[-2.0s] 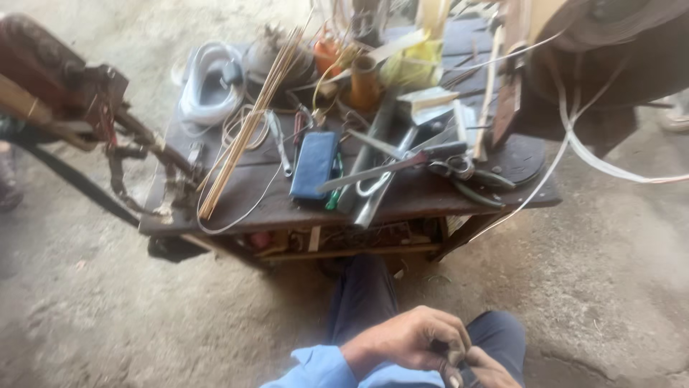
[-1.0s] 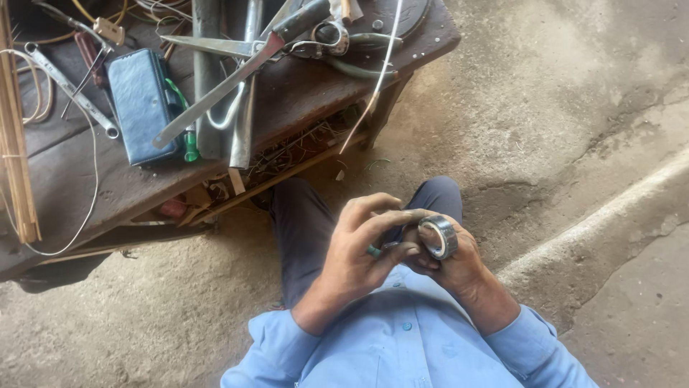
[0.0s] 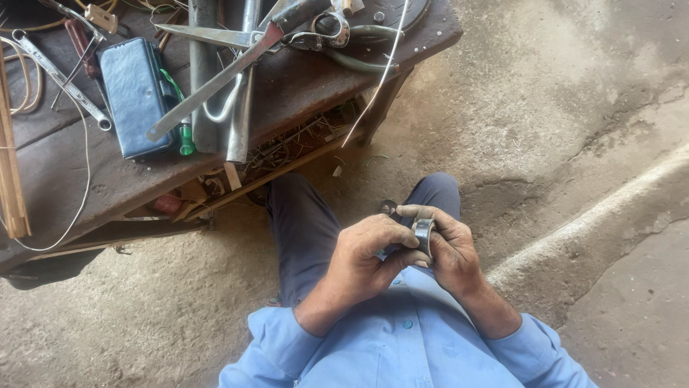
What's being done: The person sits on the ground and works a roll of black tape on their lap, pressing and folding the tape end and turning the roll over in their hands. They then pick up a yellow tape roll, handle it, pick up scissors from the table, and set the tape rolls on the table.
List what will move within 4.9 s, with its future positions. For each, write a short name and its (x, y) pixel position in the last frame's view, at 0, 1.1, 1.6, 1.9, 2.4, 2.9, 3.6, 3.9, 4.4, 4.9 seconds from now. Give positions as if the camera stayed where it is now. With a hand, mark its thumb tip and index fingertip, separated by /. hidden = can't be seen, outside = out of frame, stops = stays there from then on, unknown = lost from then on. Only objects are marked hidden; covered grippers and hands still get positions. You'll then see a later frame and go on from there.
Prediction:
black tape roll: (423, 239) (439, 245) (447, 248) (450, 243) (438, 237) (435, 242) (435, 213) (428, 205) (465, 193) (448, 207)
left hand: (423, 259)/(412, 243) (436, 281)/(422, 247) (446, 285)/(428, 269) (440, 271)/(435, 247) (425, 260)/(416, 245) (424, 263)/(406, 236) (421, 271)/(412, 251) (415, 285)/(410, 264) (388, 229)/(390, 211) (445, 244)/(438, 210)
right hand: (423, 225)/(404, 211) (440, 235)/(419, 212) (433, 237)/(419, 215) (440, 231)/(428, 210) (437, 227)/(424, 204) (430, 231)/(417, 206) (443, 201)/(423, 196) (435, 201)/(423, 185) (467, 181)/(445, 176) (445, 199)/(417, 194)

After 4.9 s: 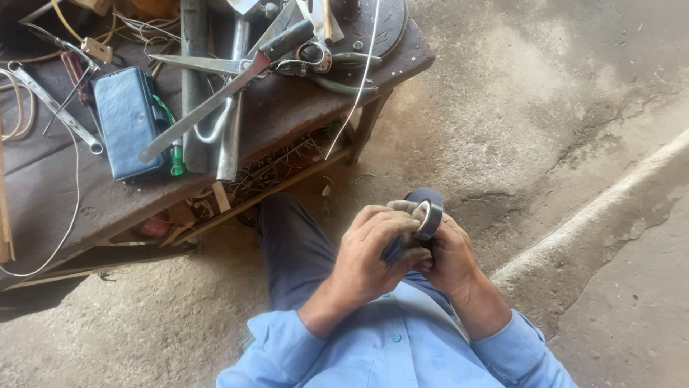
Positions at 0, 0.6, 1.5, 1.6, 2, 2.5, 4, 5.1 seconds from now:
black tape roll: (427, 220) (402, 230) (390, 236) (392, 237) (403, 214) (392, 226) (413, 230) (410, 249)
left hand: (426, 255)/(416, 222) (384, 248)/(373, 208) (378, 235)/(370, 228) (375, 233)/(373, 223) (379, 225)/(373, 216) (375, 233)/(372, 218) (377, 268)/(370, 247) (397, 269)/(389, 247)
right hand: (425, 213)/(399, 209) (424, 229)/(408, 217) (399, 255)/(400, 241) (407, 255)/(407, 240) (407, 214)/(400, 204) (400, 232)/(403, 215) (429, 241)/(414, 228) (423, 234)/(401, 231)

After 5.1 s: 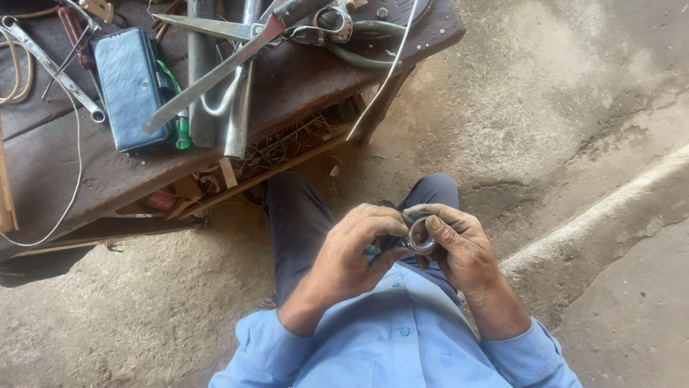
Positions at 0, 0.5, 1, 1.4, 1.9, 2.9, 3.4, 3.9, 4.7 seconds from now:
black tape roll: (422, 234) (420, 235) (424, 234) (422, 234) (423, 228) (436, 206) (439, 212) (434, 224) (416, 235)
left hand: (408, 253)/(402, 231) (409, 257)/(399, 239) (419, 257)/(401, 257) (411, 258)/(392, 232) (405, 251)/(392, 222) (415, 229)/(412, 212) (355, 192)/(352, 179) (385, 225)/(382, 197) (410, 254)/(410, 243)
right hand: (437, 218)/(413, 213) (430, 222)/(411, 219) (439, 221)/(417, 215) (441, 221)/(414, 217) (441, 219)/(421, 211) (443, 207)/(446, 197) (446, 203)/(443, 197) (434, 219)/(422, 199) (430, 226)/(418, 205)

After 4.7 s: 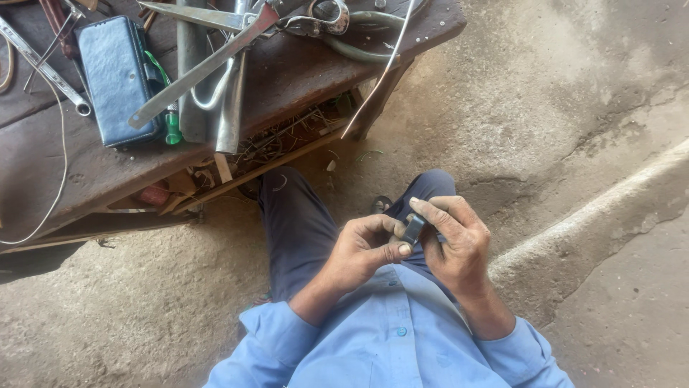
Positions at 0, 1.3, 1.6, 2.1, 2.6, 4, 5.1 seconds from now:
black tape roll: (412, 231) (419, 238) (417, 240) (412, 230) (419, 234) (412, 230) (425, 201)
left hand: (406, 250)/(407, 238) (408, 261)/(408, 252) (409, 259)/(410, 251) (411, 255)/(407, 245) (414, 255)/(407, 241) (401, 244)/(402, 236) (411, 223)/(410, 219)
right hand: (427, 222)/(415, 201) (419, 222)/(426, 212) (421, 227)/(420, 216) (408, 241)/(410, 236) (428, 220)/(422, 204) (429, 228)/(424, 204) (437, 190)/(435, 178)

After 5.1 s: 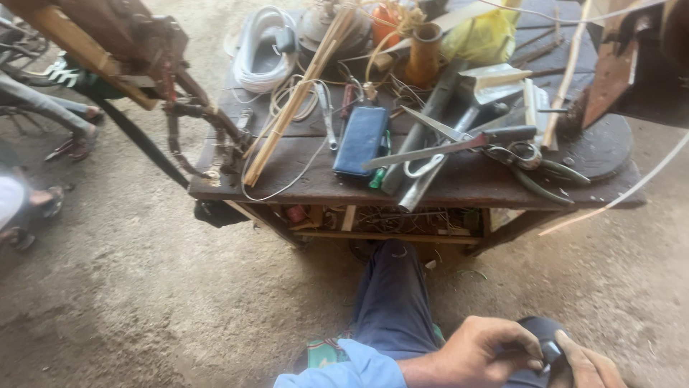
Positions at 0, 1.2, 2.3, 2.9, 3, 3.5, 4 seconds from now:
black tape roll: (549, 354) (542, 358) (532, 379) (531, 358) stops
left hand: (532, 364)/(533, 360) (530, 368)/(527, 363) (509, 378)/(515, 347) (503, 352)/(511, 341) (502, 352)/(510, 343) (506, 347)/(503, 344) (507, 352)/(509, 342)
right hand: (562, 351)/(566, 338) (556, 350)/(556, 342) outside/(540, 373) (525, 384)/(531, 367) (526, 385)/(529, 367) (522, 381)/(532, 366) (527, 384)/(531, 367)

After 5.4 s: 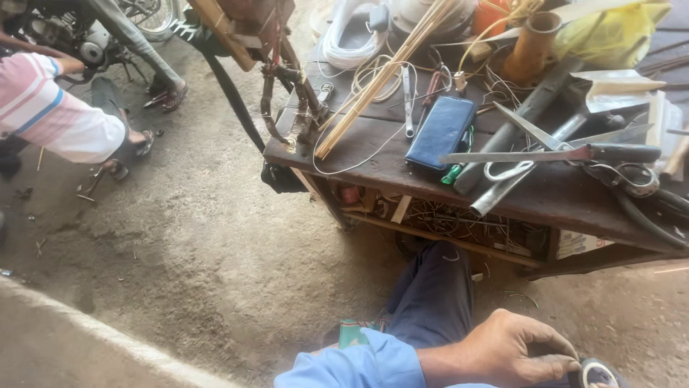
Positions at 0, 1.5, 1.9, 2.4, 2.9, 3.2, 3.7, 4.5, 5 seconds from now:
black tape roll: (598, 376) outside outside outside outside outside outside (665, 362) outside
left hand: (564, 370)/(567, 365) outside/(565, 334) outside/(563, 337) outside/(565, 342) outside/(560, 343) outside/(564, 348) outside/(560, 350) outside/(641, 369) outside
right hand: (574, 368)/(578, 348) outside outside outside outside outside outside outside/(660, 370) (666, 387)/outside

